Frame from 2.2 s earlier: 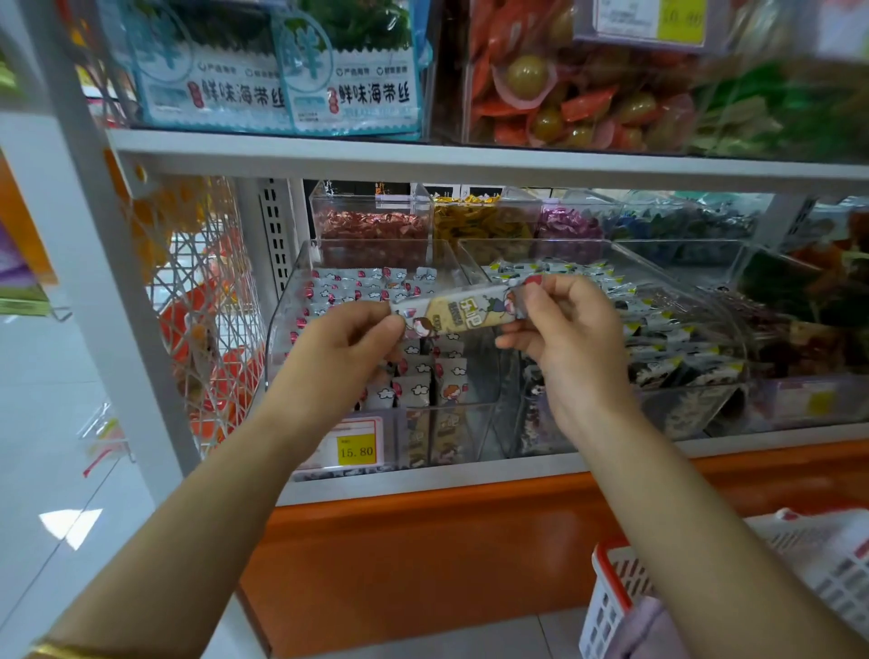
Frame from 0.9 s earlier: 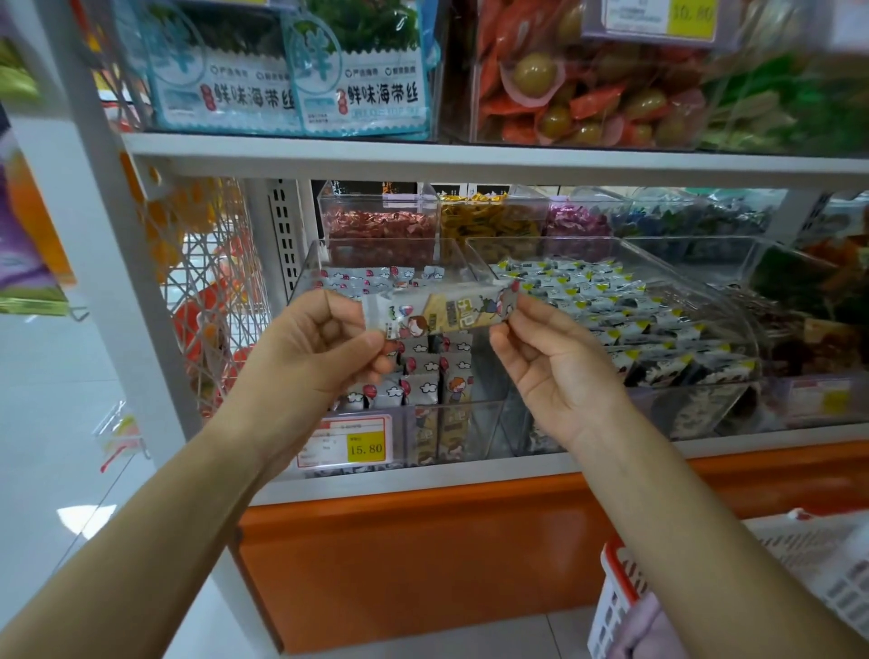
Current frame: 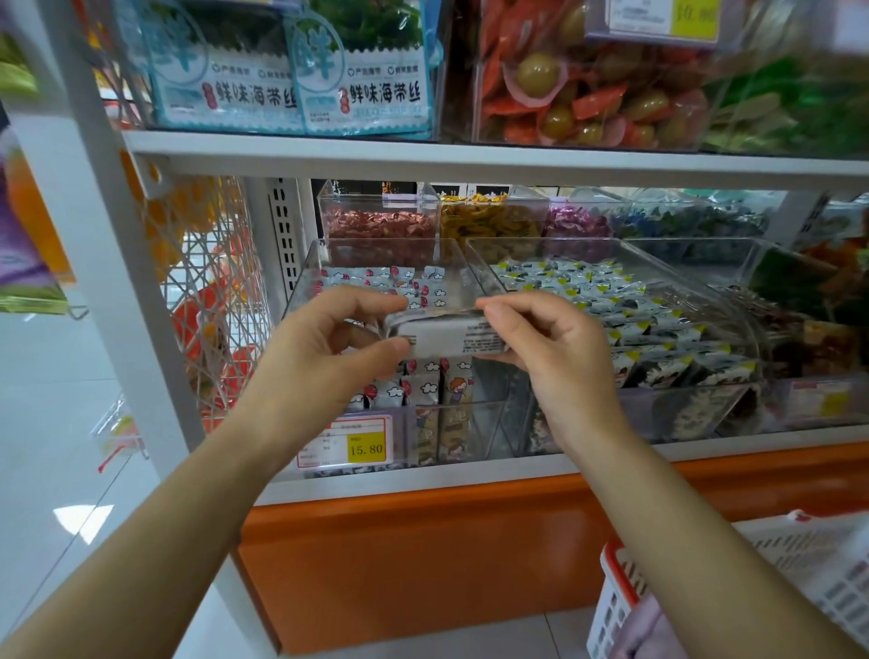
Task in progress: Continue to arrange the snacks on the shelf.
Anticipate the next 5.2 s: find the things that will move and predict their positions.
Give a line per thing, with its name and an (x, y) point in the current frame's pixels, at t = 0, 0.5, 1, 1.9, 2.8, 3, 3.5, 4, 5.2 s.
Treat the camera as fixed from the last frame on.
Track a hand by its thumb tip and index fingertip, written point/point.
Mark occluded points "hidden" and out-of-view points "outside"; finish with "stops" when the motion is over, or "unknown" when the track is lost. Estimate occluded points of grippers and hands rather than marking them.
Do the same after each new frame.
silver and yellow cartoon snack bar: (443, 334) (427, 356) (448, 365) (479, 302) (481, 336) (463, 336) (486, 325) (472, 346) hidden
left hand: (409, 343)/(410, 299) (388, 317)/(387, 350) (402, 323)/(400, 351) (445, 315)/(421, 271) (452, 372)/(447, 370) (435, 375)/(429, 371) (429, 380)/(432, 381) (439, 378)/(435, 381) (400, 350)/(417, 332)
right hand: (486, 306)/(477, 297) (460, 320)/(449, 338) (486, 330)/(474, 354) (510, 302)/(512, 265) (467, 317)/(476, 277) (444, 319)/(461, 278) (480, 296)/(493, 267) (451, 320)/(471, 285) (450, 335)/(449, 331)

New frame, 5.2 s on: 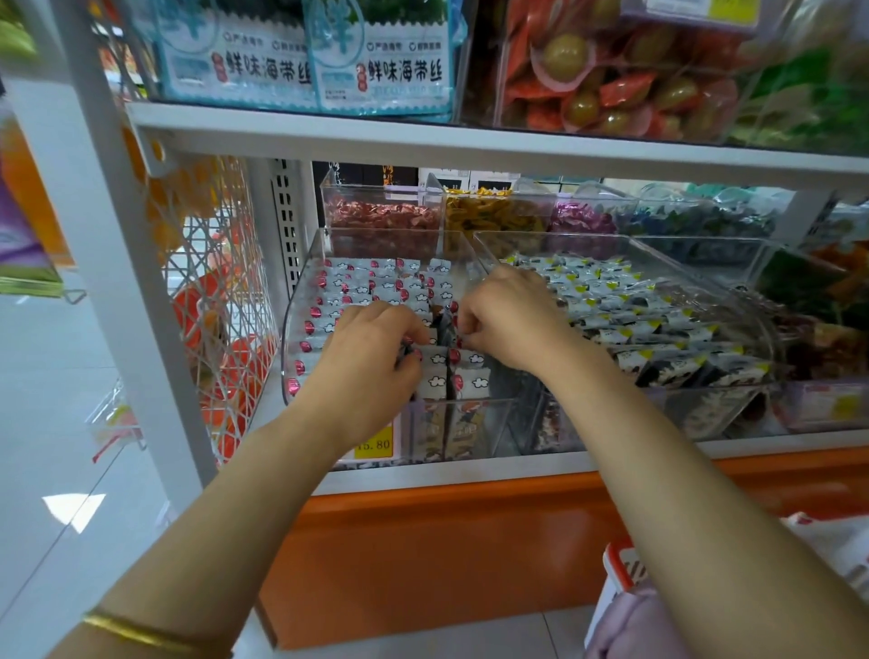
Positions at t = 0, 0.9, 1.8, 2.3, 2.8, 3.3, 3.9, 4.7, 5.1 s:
silver and yellow cartoon snack bar: (462, 340) (463, 293) (454, 290) (462, 301) (468, 319) (472, 351) (480, 315) (537, 282) (490, 301)
left hand: (410, 343)/(427, 325) (399, 287)/(414, 309) (386, 311)/(386, 308) (401, 311)/(401, 313) (422, 327)/(433, 275) (435, 332)/(428, 343) (448, 315)/(452, 298) (436, 333)/(454, 281) (450, 340)/(447, 302)
right hand: (459, 329)/(458, 326) (519, 291)/(514, 287) (517, 315)/(515, 286) (528, 312)/(526, 294) (493, 310)/(489, 287) (491, 307)/(494, 338) (527, 273)/(512, 283) (541, 267)/(560, 243) (478, 298)/(487, 255)

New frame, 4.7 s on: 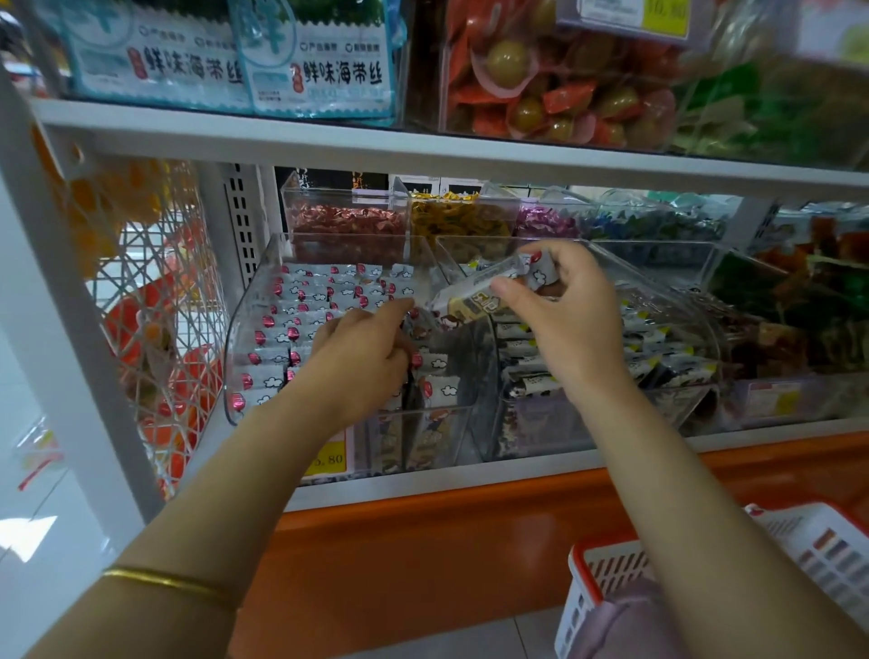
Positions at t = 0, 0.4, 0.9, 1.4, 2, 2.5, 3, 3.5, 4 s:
silver and yellow cartoon snack bar: (486, 289) (440, 309) (420, 350) (428, 345) (428, 345) (428, 345) (428, 345) (428, 345) hidden
silver and yellow cartoon snack bar: hidden hidden hidden (424, 325) (440, 281) (413, 300) (408, 298) (414, 309) (417, 330)
left hand: (393, 341)/(411, 288) (408, 347)/(405, 309) (396, 352)/(378, 280) (369, 342)/(362, 274) (355, 304)/(350, 254) (342, 294)/(343, 309) (335, 310)/(337, 311) (348, 326)/(348, 313) (366, 314)/(382, 289)
right hand: (493, 274)/(512, 249) (432, 305)/(442, 261) (420, 335)/(402, 345) (429, 314)/(425, 315) (477, 234)/(480, 238) (475, 312)/(472, 297) (475, 315)/(468, 294) (479, 297)/(477, 303) (460, 308)/(453, 299)

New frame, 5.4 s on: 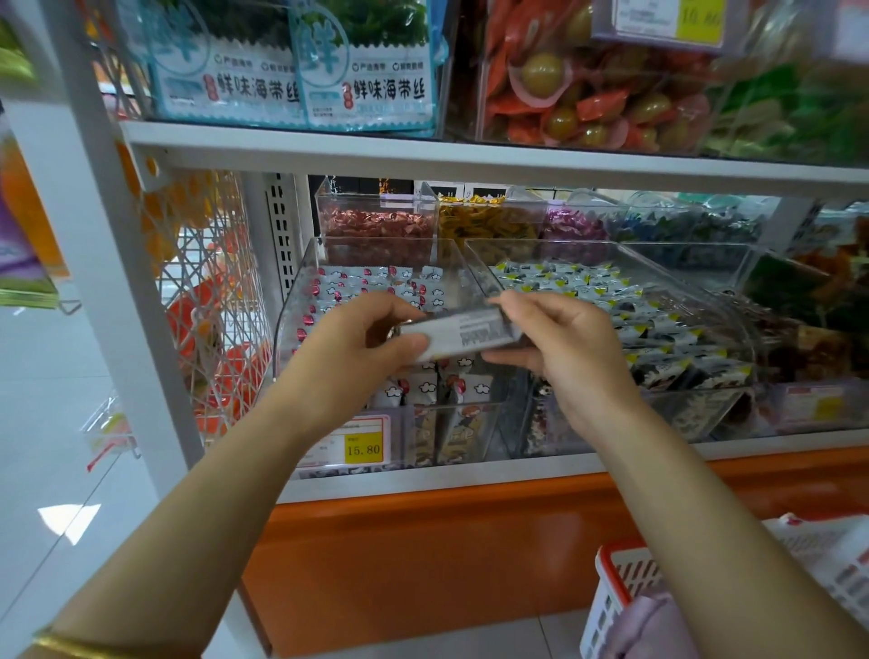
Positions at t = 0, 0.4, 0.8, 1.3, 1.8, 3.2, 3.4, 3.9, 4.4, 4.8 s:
silver and yellow cartoon snack bar: (456, 334) (485, 281) (479, 289) (444, 334) (453, 331) hidden hidden hidden hidden hidden
silver and yellow cartoon snack bar: hidden hidden hidden hidden (449, 314) (425, 302) (447, 297) (454, 296) (445, 295) (446, 320)
left hand: (425, 331)/(433, 324) (433, 278)/(424, 258) (450, 327)/(446, 324) (415, 323)/(421, 321) (396, 317)/(406, 317) (366, 294)/(362, 315) (385, 316)/(390, 313) (396, 331)/(397, 311) (399, 324)/(408, 283) (412, 317)/(416, 284)
right hand: (501, 299)/(483, 313) (520, 274)/(514, 248) (483, 270)/(491, 252) (453, 322)/(457, 336) (449, 295)/(443, 294) (486, 321)/(490, 301) (506, 307)/(512, 294) (512, 303)/(518, 286) (507, 291)/(509, 296) (488, 310)/(476, 285)

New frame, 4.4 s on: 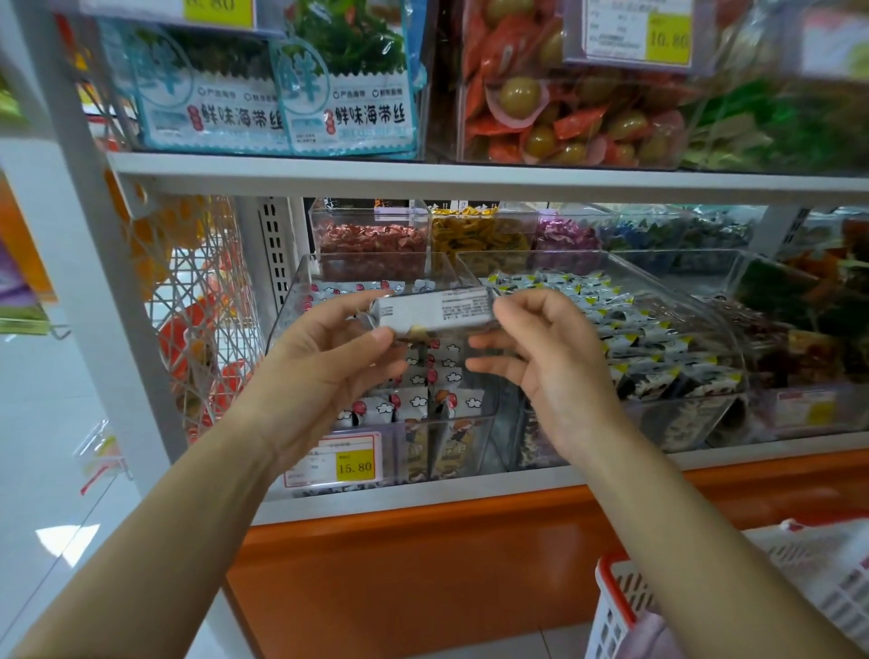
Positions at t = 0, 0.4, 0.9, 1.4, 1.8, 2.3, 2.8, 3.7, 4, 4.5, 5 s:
silver and yellow cartoon snack bar: (432, 311) (433, 337) (448, 358) (434, 374) (457, 371) (448, 331) (511, 276) (426, 329) (431, 330) (431, 330) hidden
left hand: (386, 342)/(396, 300) (398, 336)/(403, 301) (420, 354)/(418, 336) (401, 346)/(399, 368) (423, 373)/(428, 355) (411, 330)/(422, 342) (401, 313)/(394, 288) (421, 350)/(416, 335) (401, 352)/(397, 331) (381, 343)/(380, 318) (366, 315)/(385, 323)
right hand: (493, 306)/(495, 311) (475, 325)/(462, 301) (478, 323)/(479, 343) (463, 335)/(455, 349) (484, 329)/(479, 349) (466, 326)/(477, 280) (525, 264)/(539, 243) (429, 319)/(430, 336) (435, 300)/(415, 314) (425, 287)/(422, 288) (477, 302)/(474, 307)

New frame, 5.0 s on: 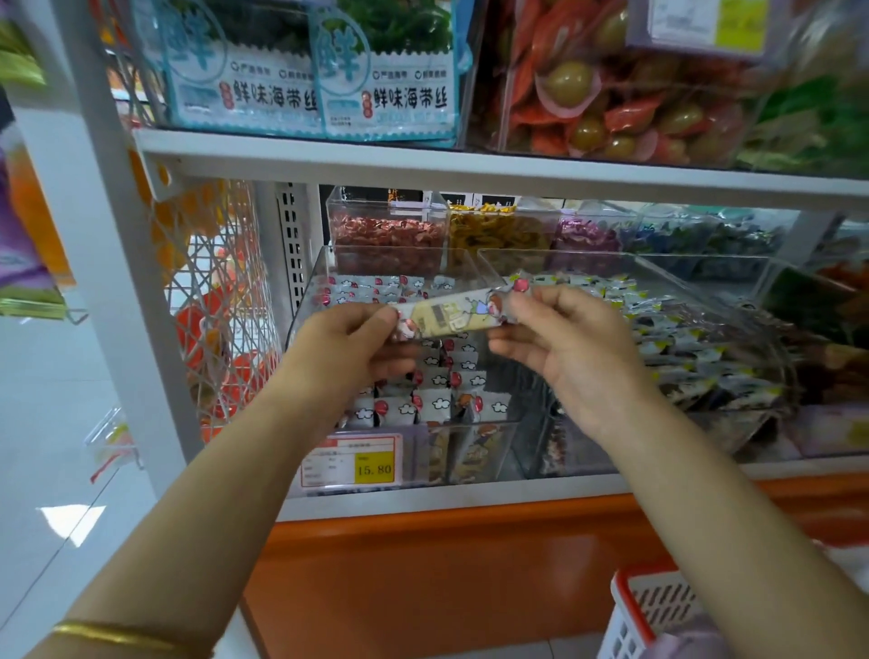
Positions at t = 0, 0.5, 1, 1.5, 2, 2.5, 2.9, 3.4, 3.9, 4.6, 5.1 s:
silver and yellow cartoon snack bar: (455, 314) (466, 308) (474, 309) (466, 335) (487, 362) (463, 368) (481, 378) (483, 338) (500, 270) (448, 313) (445, 316)
left hand: (391, 311)/(410, 320) (385, 306)/(392, 312) (398, 313)/(397, 310) (414, 341)/(420, 288) (449, 343)/(458, 332) (416, 323)/(423, 347) (434, 333)/(442, 348) (450, 353)/(449, 309) (441, 331)/(433, 284) (440, 345)/(437, 322) (432, 342)/(430, 316)
right hand: (509, 302)/(505, 306) (528, 315)/(511, 312) (543, 307)/(536, 308) (505, 333)/(520, 332) (515, 322)/(505, 341) (488, 337)/(480, 346) (501, 347)/(501, 350) (529, 306)/(509, 328) (514, 257)/(521, 234) (461, 306)/(444, 321) (441, 289)/(439, 293)

